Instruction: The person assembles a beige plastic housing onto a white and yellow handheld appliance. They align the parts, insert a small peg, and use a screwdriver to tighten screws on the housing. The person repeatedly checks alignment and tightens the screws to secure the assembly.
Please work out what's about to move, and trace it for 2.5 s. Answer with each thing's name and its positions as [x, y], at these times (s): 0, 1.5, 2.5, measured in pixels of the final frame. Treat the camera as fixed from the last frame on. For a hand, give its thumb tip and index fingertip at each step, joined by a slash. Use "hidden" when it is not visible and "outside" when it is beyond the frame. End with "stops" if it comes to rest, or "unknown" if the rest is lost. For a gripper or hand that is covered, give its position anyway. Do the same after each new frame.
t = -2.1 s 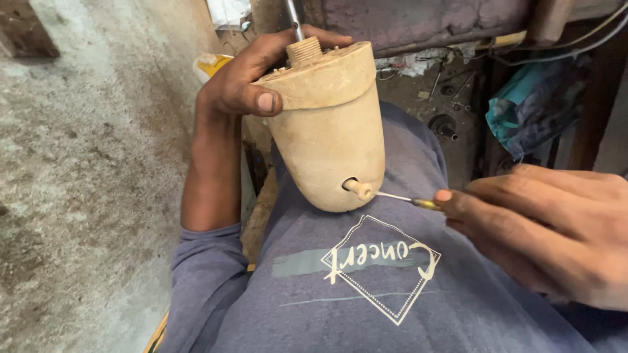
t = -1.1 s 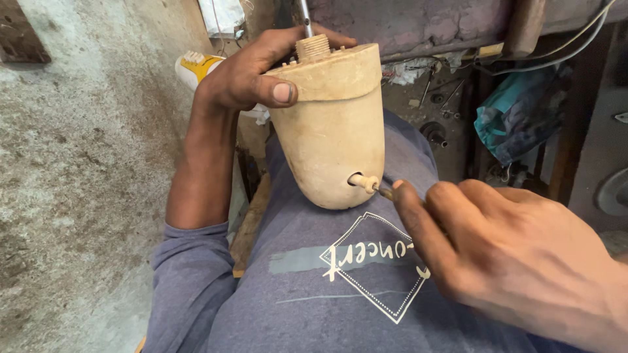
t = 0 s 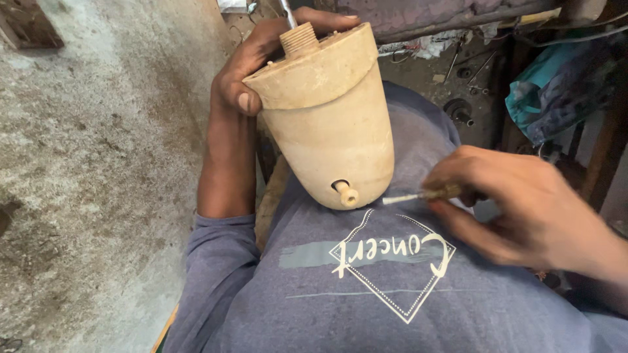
fan body with beige motor housing and white-yellow stand: [327, 118] [382, 126] [425, 7]
yellow-handled screwdriver: [437, 193] [452, 199] hidden
small beige peg knob: [345, 193] [424, 185] [464, 66]
left hand: [244, 108]/[337, 30] [416, 71]/[394, 60] unknown
right hand: [444, 213]/[441, 187] [418, 192]/[438, 196] [447, 74]/[453, 76]

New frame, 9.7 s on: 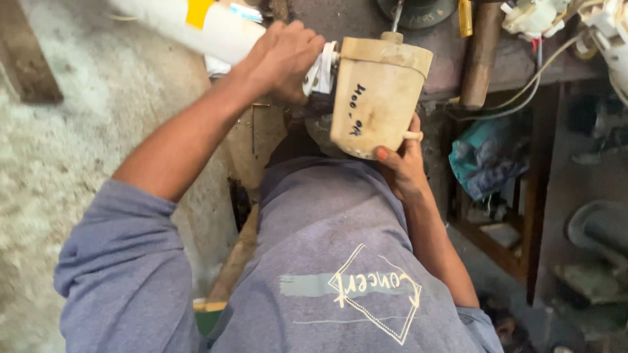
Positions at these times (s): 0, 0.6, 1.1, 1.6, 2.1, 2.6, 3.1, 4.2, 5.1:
fan body with beige motor housing and white-yellow stand: [378, 96] [375, 117] [389, 128] [397, 131] [398, 138] [385, 131] [333, 92] [313, 146] [319, 142]
small beige peg knob: [413, 135] hidden hidden hidden hidden hidden [369, 149] [320, 225] [317, 210]
left hand: [301, 96]/[310, 52] [299, 89]/[299, 71] [295, 72]/[298, 72] [309, 69]/[313, 74] [306, 86]/[318, 88] [311, 76]/[310, 73] [312, 112]/[297, 69] [303, 130]/[295, 91] [303, 145]/[296, 100]
right hand: [378, 151]/[397, 104] [377, 177]/[403, 117] [425, 133]/[426, 82] [422, 124]/[415, 85] [412, 117]/[389, 91] [427, 108]/[388, 91] [427, 139]/[390, 81] [318, 241]/[323, 217] [330, 242]/[322, 201]

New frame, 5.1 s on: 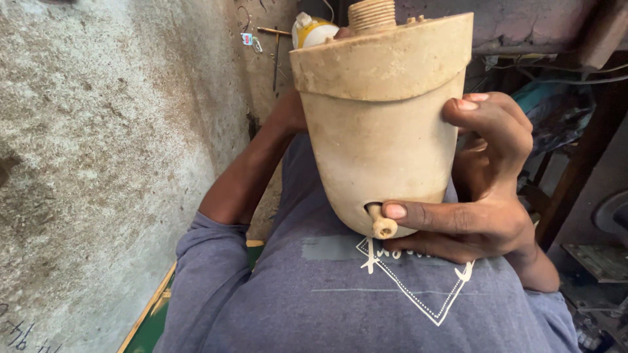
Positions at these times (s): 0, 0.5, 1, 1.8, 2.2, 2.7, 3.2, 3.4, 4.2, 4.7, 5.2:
fan body with beige motor housing and white-yellow stand: [381, 123] [359, 118] [379, 130] [364, 117] [368, 118] [384, 122] [389, 127] [391, 126] [394, 126] [393, 127] [400, 130]
yellow-handled screwdriver: hidden hidden hidden [423, 257] [408, 246] [415, 229] [441, 221] [441, 225] [441, 222] [444, 220] [451, 220]
small beige peg knob: [381, 222] [364, 204] [374, 225] [369, 205] [379, 200] [401, 195] [417, 199] [418, 201] [421, 199] [419, 199] [423, 204]
left hand: [351, 112]/[353, 56] [350, 105]/[351, 54] [366, 86]/[366, 30] [359, 85]/[356, 25] [366, 87]/[360, 26] [370, 100]/[364, 36] [367, 103]/[363, 37] [367, 100]/[363, 38] [372, 98]/[368, 34] [370, 97]/[370, 36] [375, 95]/[375, 37]
right hand: [387, 257]/[393, 218] [390, 240]/[394, 202] unknown

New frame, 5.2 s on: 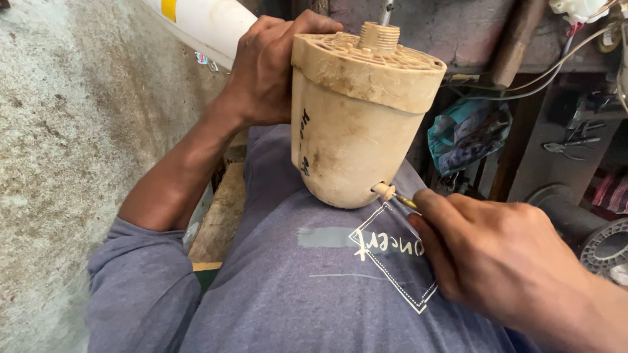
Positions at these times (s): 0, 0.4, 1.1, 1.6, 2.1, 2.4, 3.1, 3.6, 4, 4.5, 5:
yellow-handled screwdriver: [409, 203] [399, 197] [417, 198] [411, 202] [412, 204] [418, 205] [416, 203] [421, 208] [413, 198] [430, 186] [422, 225]
small beige peg knob: [384, 190] [381, 187] [385, 185] [381, 191] [382, 190] [386, 189] [382, 188] [382, 188] [384, 186] [386, 178] [383, 175]
left hand: [333, 91]/[330, 34] [328, 88]/[327, 38] [332, 94]/[328, 42] [332, 93]/[330, 40] [333, 91]/[332, 41] [334, 93]/[334, 41] [334, 94]/[331, 42] stops
right hand: [432, 241]/[425, 195] [450, 219]/[422, 182] [433, 231]/[439, 206] [425, 225]/[433, 196] [434, 235]/[426, 211] [433, 237]/[440, 207] [437, 238]/[436, 209] [443, 243]/[434, 215] [435, 240]/[432, 198] [461, 221]/[443, 188] [396, 195]/[404, 168]

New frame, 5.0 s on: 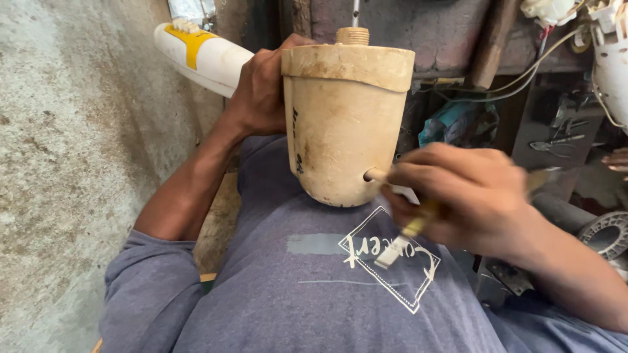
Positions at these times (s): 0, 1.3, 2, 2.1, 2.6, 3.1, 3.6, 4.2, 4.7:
fan body with beige motor housing and white-yellow stand: [345, 124] [325, 119] [335, 75] [340, 54] [329, 49] [324, 52] [337, 61] [351, 97] [349, 102]
yellow-handled screwdriver: [418, 224] hidden [449, 5] stops
small beige peg knob: [377, 176] hidden outside stops
left hand: [322, 94]/[323, 54] [311, 90]/[301, 48] [318, 85]/[305, 38] [314, 63]/[311, 36] [315, 112]/[310, 78] [311, 118]/[308, 86] [323, 108]/[287, 57] [283, 44]/[323, 8] [262, 34]/[309, 5]
right hand: [392, 196]/[398, 168] [422, 13]/outside [387, 111]/[405, 37] [399, 70]/outside [374, 79]/[383, 18] [361, 83]/[376, 33] [356, 124]/[406, 42] [381, 178]/[432, 66] [358, 193]/[450, 85]

